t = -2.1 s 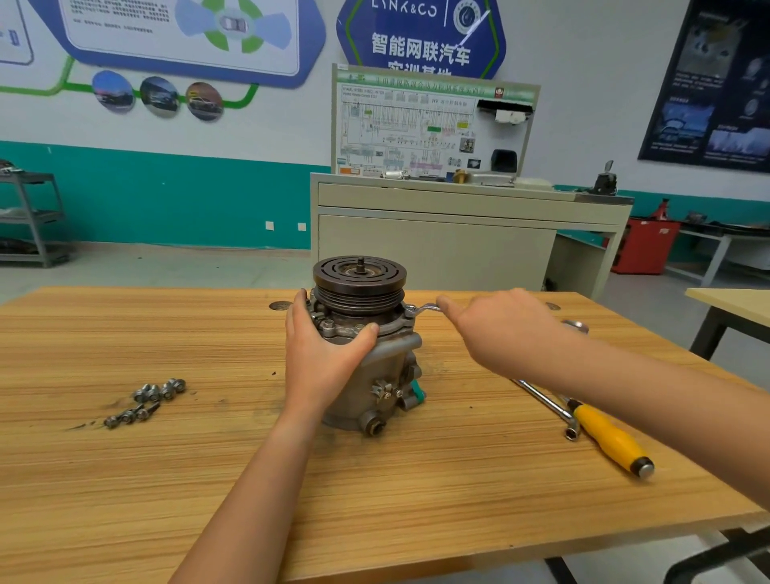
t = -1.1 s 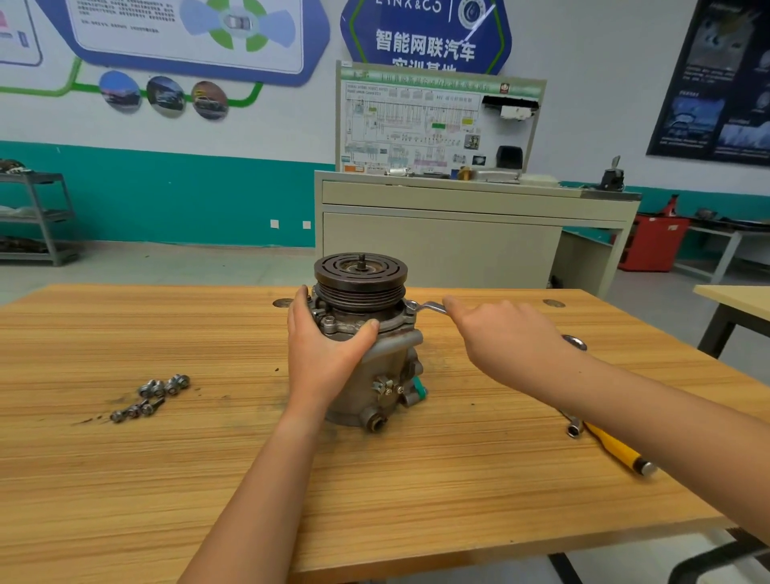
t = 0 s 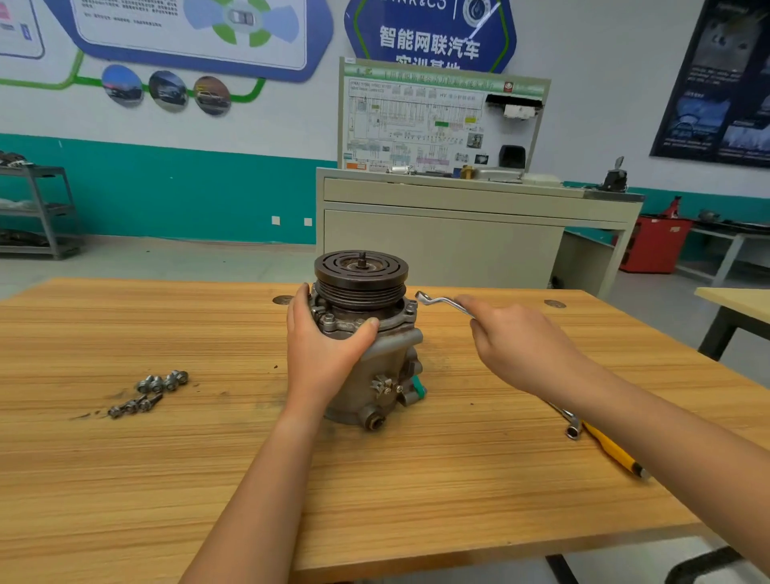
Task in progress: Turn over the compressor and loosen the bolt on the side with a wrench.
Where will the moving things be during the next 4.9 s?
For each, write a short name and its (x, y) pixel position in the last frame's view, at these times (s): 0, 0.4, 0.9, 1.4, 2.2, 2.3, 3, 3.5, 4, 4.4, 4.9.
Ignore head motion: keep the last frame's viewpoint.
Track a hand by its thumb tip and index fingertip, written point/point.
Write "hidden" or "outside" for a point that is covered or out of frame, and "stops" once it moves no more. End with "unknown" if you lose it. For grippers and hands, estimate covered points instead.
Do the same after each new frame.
silver offset ring wrench: (493, 321) (485, 320) (496, 312) (496, 316) (488, 319) (492, 310) (498, 301) (495, 310) (435, 278) (485, 293) (492, 326)
left hand: (370, 319)/(304, 278) (372, 320)/(304, 278) (373, 320)/(307, 276) (373, 322)/(307, 276) (374, 320)/(309, 274) (377, 322)/(307, 275) (364, 340)/(297, 287) (360, 346)/(297, 290) (361, 353)/(302, 297) stops
right hand: (471, 313)/(447, 287) (455, 317)/(437, 293) (448, 301)/(454, 305) (455, 303)/(454, 304) (454, 308)/(435, 273) (454, 306)/(446, 305) (453, 300)/(458, 302) (454, 308)/(444, 300) (438, 283)/(419, 275) (467, 288)/(457, 266) (465, 315)/(452, 305)

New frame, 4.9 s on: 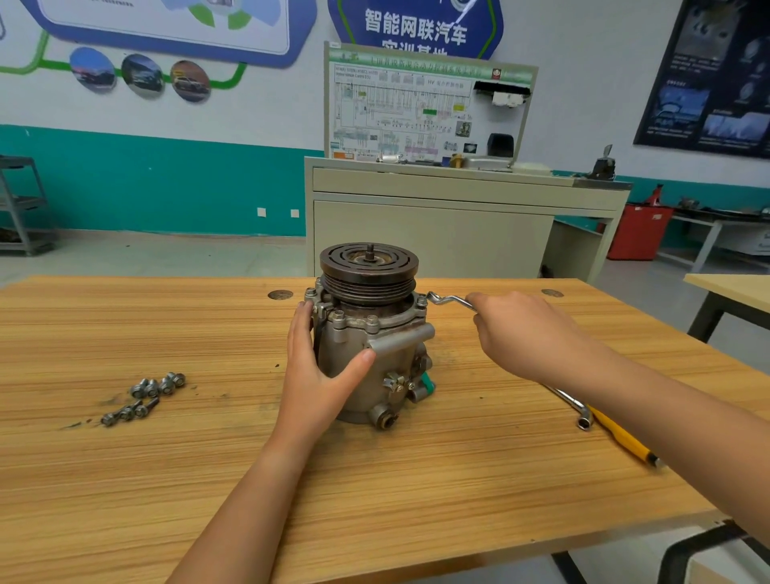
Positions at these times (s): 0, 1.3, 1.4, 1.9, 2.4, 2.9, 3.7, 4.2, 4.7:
silver offset ring wrench: (505, 319) (439, 267) (435, 267) (515, 322) (512, 299) (447, 266) (499, 320) (443, 272) (511, 280)
left hand: (371, 351)/(310, 293) (363, 347)/(310, 292) (363, 347)/(312, 293) (363, 348)/(312, 294) (363, 349)/(311, 295) (361, 349)/(312, 295) (359, 348)/(311, 298) (354, 341)/(314, 296) (351, 343)/(311, 296)
right hand: (478, 309)/(463, 299) (450, 270)/(431, 261) (447, 273)/(430, 263) (499, 313)/(464, 265) (477, 294)/(447, 272) (454, 273)/(442, 266) (482, 320)/(457, 279) (450, 271)/(431, 263) (496, 283)/(489, 261)

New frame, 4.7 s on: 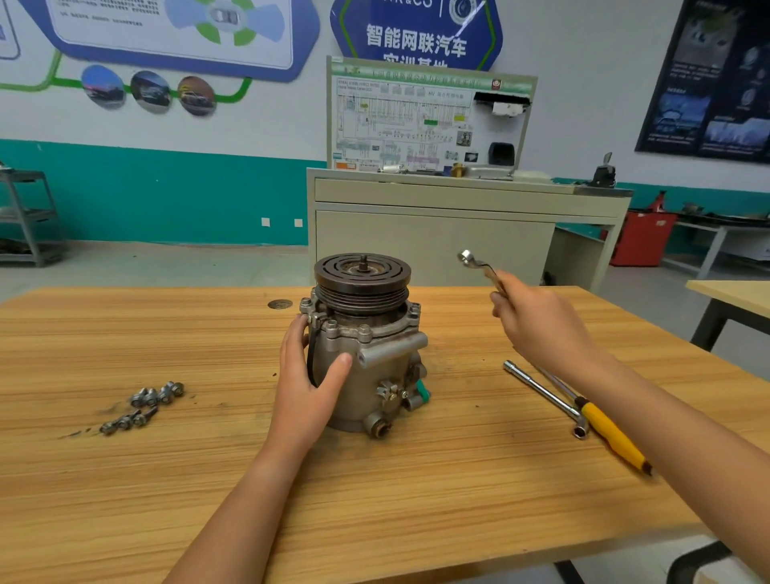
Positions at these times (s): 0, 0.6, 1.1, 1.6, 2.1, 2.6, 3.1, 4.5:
silver offset ring wrench: (503, 289) (496, 329) (502, 312) (425, 273) (501, 296) (492, 323) (441, 281) (446, 285)
left hand: (345, 352)/(306, 306) (344, 352)/(305, 308) (348, 354)/(307, 311) (346, 356)/(307, 313) (347, 359)/(307, 315) (347, 358)/(307, 316) (352, 361)/(309, 317) (369, 375)/(308, 311)
right hand: (488, 292)/(482, 270) (483, 317)/(456, 293) (466, 312)/(453, 298) (424, 270)/(413, 261) (480, 289)/(452, 265) (474, 321)/(455, 303) (453, 283)/(430, 275) (445, 283)/(434, 278)

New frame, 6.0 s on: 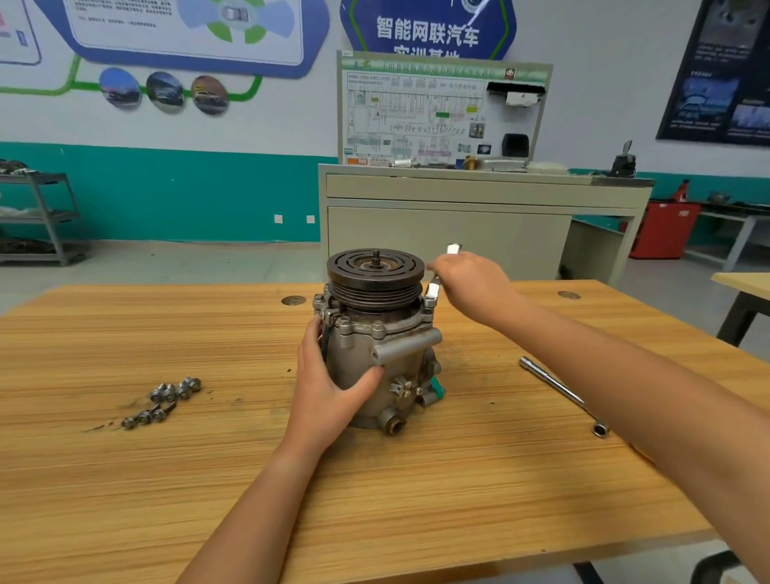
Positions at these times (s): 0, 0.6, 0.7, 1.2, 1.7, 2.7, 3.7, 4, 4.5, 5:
silver offset ring wrench: (443, 271) (509, 328) (505, 324) (470, 274) (505, 286) (432, 271) (509, 314) (511, 319) (448, 272) (533, 299)
right hand: (447, 269)/(429, 260) (488, 321)/(464, 276) (466, 326)/(462, 283) (471, 280)/(458, 273) (482, 285)/(474, 271) (434, 269)/(414, 264) (489, 306)/(464, 291) (483, 312)/(460, 282) (453, 272)/(434, 268) (502, 290)/(482, 264)

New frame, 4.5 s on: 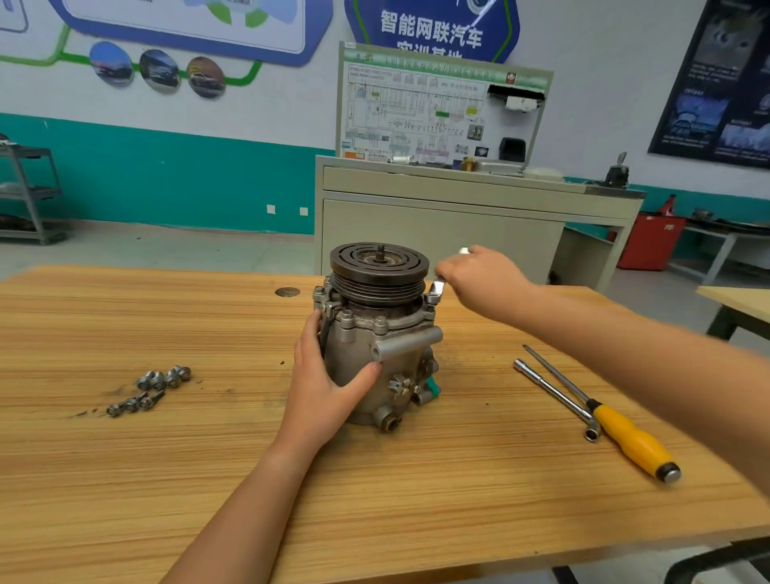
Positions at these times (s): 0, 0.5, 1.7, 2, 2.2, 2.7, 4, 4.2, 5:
silver offset ring wrench: (450, 270) (536, 300) (495, 236) (509, 322) (511, 322) (452, 266) (505, 274) (450, 270) (511, 311)
right hand: (455, 270)/(436, 265) (506, 290)/(487, 263) (479, 247)/(475, 221) (492, 311)/(465, 292) (492, 318)/(466, 288) (463, 262)/(439, 257) (500, 274)/(483, 271) (457, 267)/(433, 256) (473, 315)/(485, 324)

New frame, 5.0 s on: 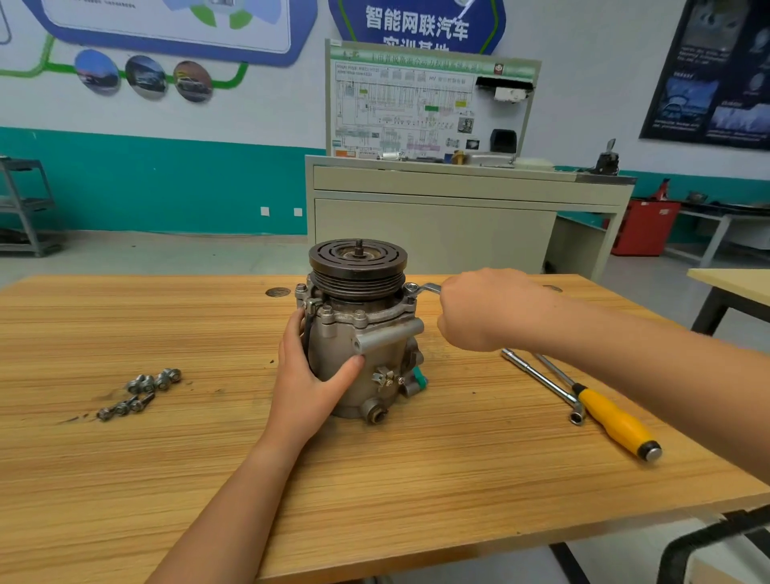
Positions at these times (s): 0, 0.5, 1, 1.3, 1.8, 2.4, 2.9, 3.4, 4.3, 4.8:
silver offset ring wrench: (487, 300) (453, 262) (496, 281) (491, 306) (470, 269) (486, 311) (482, 303) (490, 294) (491, 277) (424, 267)
right hand: (452, 306)/(462, 314) (454, 267)/(445, 267) (480, 275)/(472, 266) (470, 303)/(450, 271) (469, 277)/(451, 262) (478, 305)/(441, 269) (455, 298)/(428, 262) (454, 297)/(429, 272) (445, 275)/(437, 277) (412, 264)/(410, 256)

